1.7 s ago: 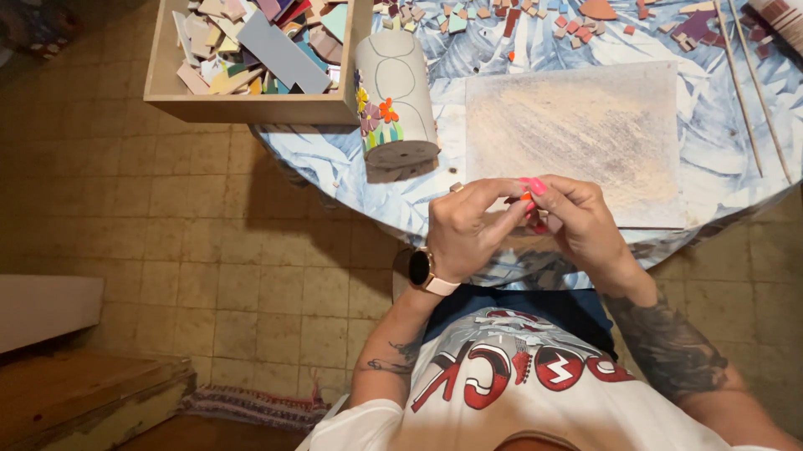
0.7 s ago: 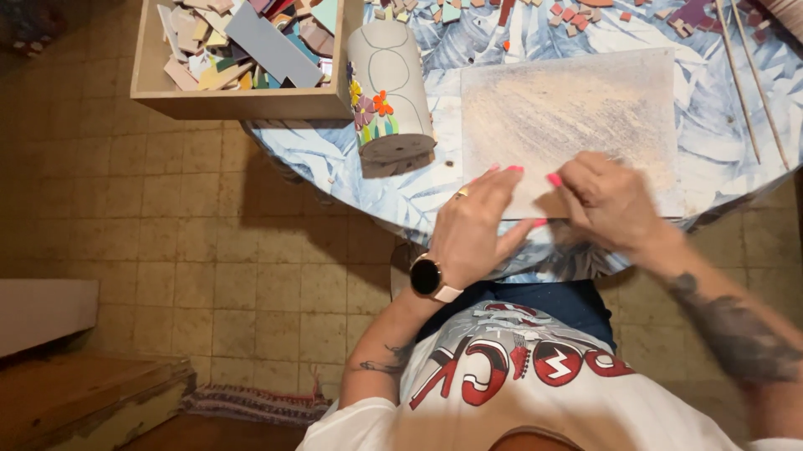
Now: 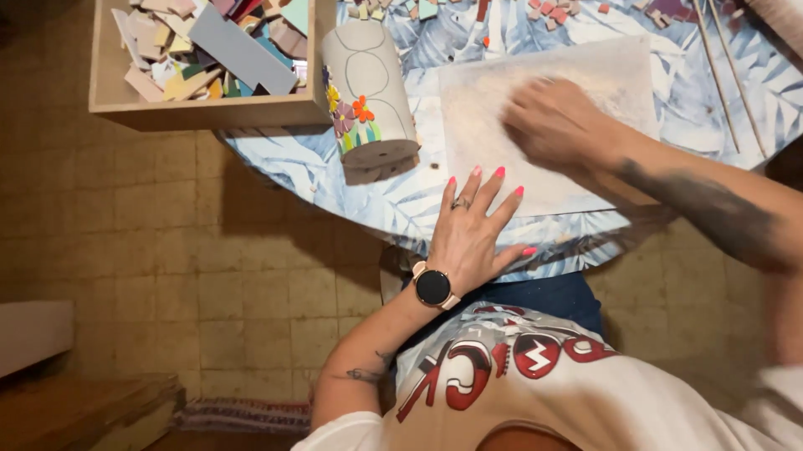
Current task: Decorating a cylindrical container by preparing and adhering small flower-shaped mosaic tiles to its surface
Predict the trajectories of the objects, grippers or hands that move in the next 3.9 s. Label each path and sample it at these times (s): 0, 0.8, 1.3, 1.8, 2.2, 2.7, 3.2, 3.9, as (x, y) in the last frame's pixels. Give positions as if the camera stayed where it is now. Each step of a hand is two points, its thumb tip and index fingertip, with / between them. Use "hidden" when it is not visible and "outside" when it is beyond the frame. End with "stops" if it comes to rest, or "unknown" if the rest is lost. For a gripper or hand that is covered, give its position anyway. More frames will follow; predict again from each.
small orange petal tile: hidden hidden hidden hidden (474, 150) (483, 148) (487, 155) (485, 164)
left hand: (525, 248)/(518, 193) (532, 253)/(524, 194) (518, 155)/(518, 148) (471, 140)/(485, 149) (473, 162)/(481, 128) (477, 164)/(484, 128) (479, 164)/(488, 140) (485, 168)/(485, 146)
right hand: (505, 123)/(523, 126) (632, 185)/(631, 183) (517, 161)/(495, 170) (488, 142)/(482, 175) (487, 140)/(477, 174) (497, 140)/(483, 175) (495, 145)/(485, 179) (494, 149)/(491, 181)

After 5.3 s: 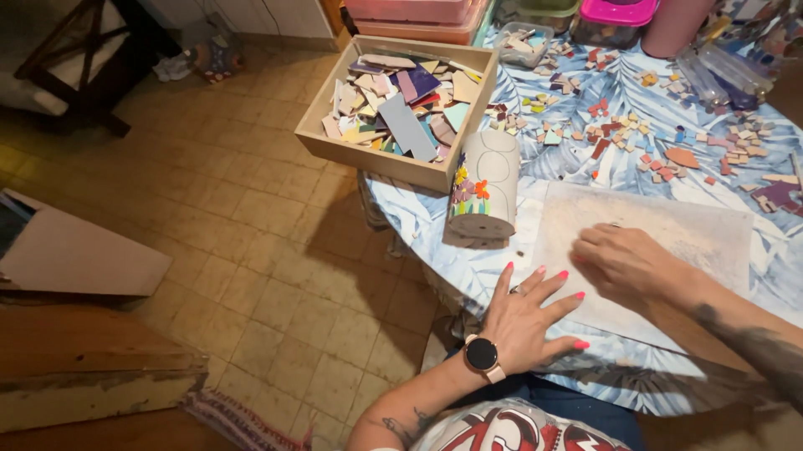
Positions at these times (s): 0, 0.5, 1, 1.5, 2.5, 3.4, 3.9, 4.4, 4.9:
small orange petal tile: hidden hidden hidden hidden hidden hidden hidden (588, 256) (562, 237)
left hand: (584, 345)/(579, 299) (585, 351)/(582, 298) (580, 353)/(582, 300) (579, 354)/(580, 298) (583, 273)/(584, 275) (581, 271)/(581, 256) (587, 269)/(596, 249) (584, 265)/(589, 246) (561, 246)/(564, 230)
right hand: (573, 262)/(582, 263) (595, 265)/(594, 265) (670, 290)/(681, 293) (688, 297)/(690, 298) (591, 282)/(575, 284) (593, 253)/(589, 279) (599, 254)/(595, 270) (596, 259)/(588, 264) (589, 268)/(588, 273)

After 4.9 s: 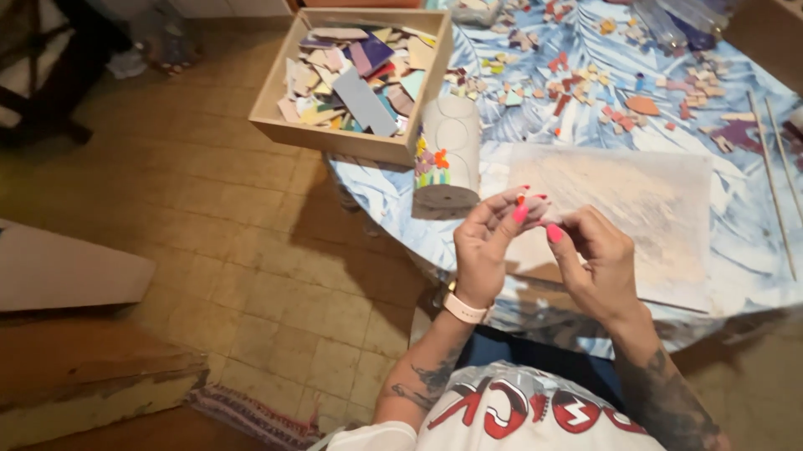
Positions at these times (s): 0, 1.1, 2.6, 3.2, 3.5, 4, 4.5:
small orange petal tile: (521, 199) hidden (552, 227) hidden hidden hidden hidden
left hand: (520, 209)/(523, 192) (548, 224)/(558, 201) (549, 233)/(551, 218) (548, 274)/(551, 253) (563, 304)/(561, 263) stops
right hand: (549, 228)/(549, 233) (555, 206)/(560, 223) (563, 220)/(558, 250) (553, 212)/(557, 219) (555, 177)/(563, 178) (602, 279)/(608, 272) (568, 243)/(580, 238)

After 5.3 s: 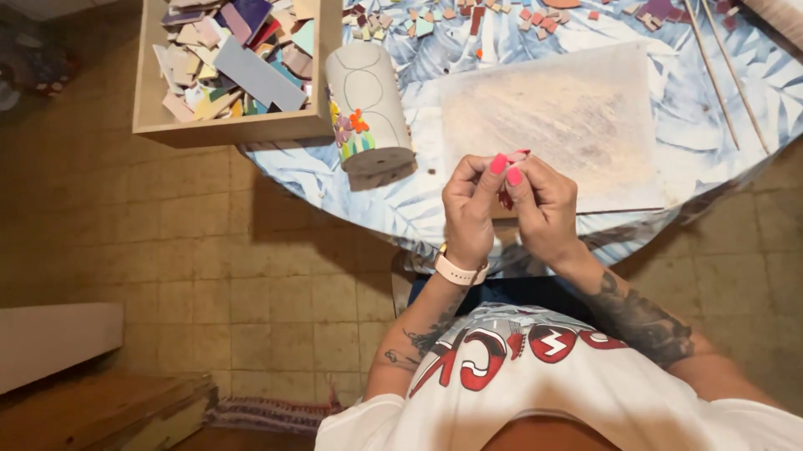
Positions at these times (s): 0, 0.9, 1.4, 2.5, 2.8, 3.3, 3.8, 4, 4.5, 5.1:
small orange petal tile: hidden (502, 173) hidden hidden hidden (374, 102) (379, 110) (374, 110) stops
left hand: (499, 158)/(505, 166) (493, 168)/(513, 155) (491, 178)/(507, 159) (387, 166)/(397, 150) (362, 161)/(390, 164) (372, 160)/(398, 165) (374, 165)/(399, 169) (373, 166)/(399, 169) (377, 169)/(401, 171) (377, 169)/(403, 174)
right hand: (506, 168)/(503, 192) (516, 176)/(501, 198) (503, 176)/(493, 197) (397, 158)/(382, 139) (373, 98)/(365, 87) (367, 105)/(364, 87) (376, 98)/(374, 95) (371, 100)/(369, 94) (366, 103)/(366, 95) (373, 99)/(365, 94)

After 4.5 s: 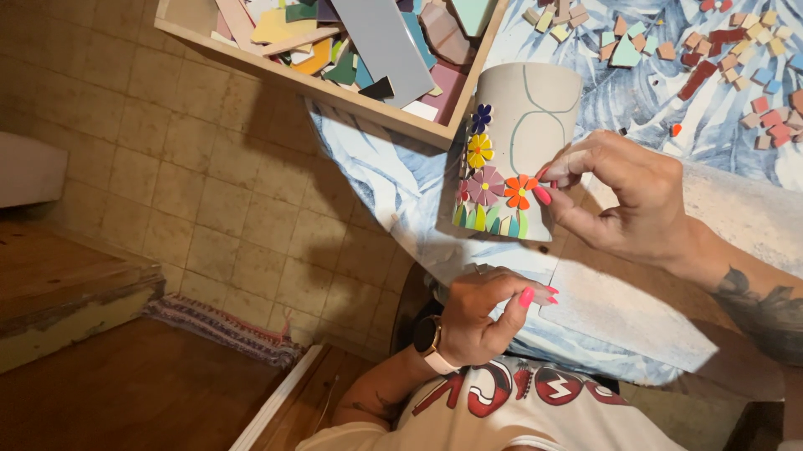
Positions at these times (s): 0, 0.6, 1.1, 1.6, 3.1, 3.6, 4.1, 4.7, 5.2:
left hand: (526, 293)/(549, 299) (530, 298)/(550, 303) outside/(618, 430) outside (702, 417)/(693, 395) (522, 350)/(517, 349) (471, 289)/(467, 294) (476, 304)/(472, 304) (511, 384)/(504, 366)
right hand: (546, 188)/(551, 176) (557, 187)/(553, 176) (624, 447)/(605, 368) outside (744, 417)/(745, 394) outside outside outside (639, 151)/(632, 160)

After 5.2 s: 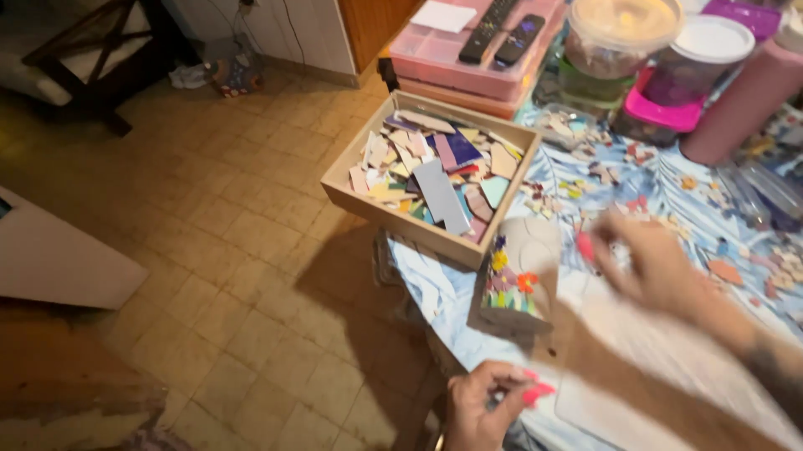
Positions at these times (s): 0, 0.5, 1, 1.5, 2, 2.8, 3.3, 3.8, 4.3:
small orange petal tile: hidden hidden (698, 440) (682, 441) hidden hidden hidden hidden outside
left hand: (533, 387)/(527, 380) (688, 428)/(680, 416) outside/(726, 443) outside/(714, 447) outside outside outside outside outside
right hand: (592, 243)/(591, 249) (699, 440)/(666, 447) (722, 435)/outside (698, 439)/outside outside (627, 369)/(642, 378) outside outside outside

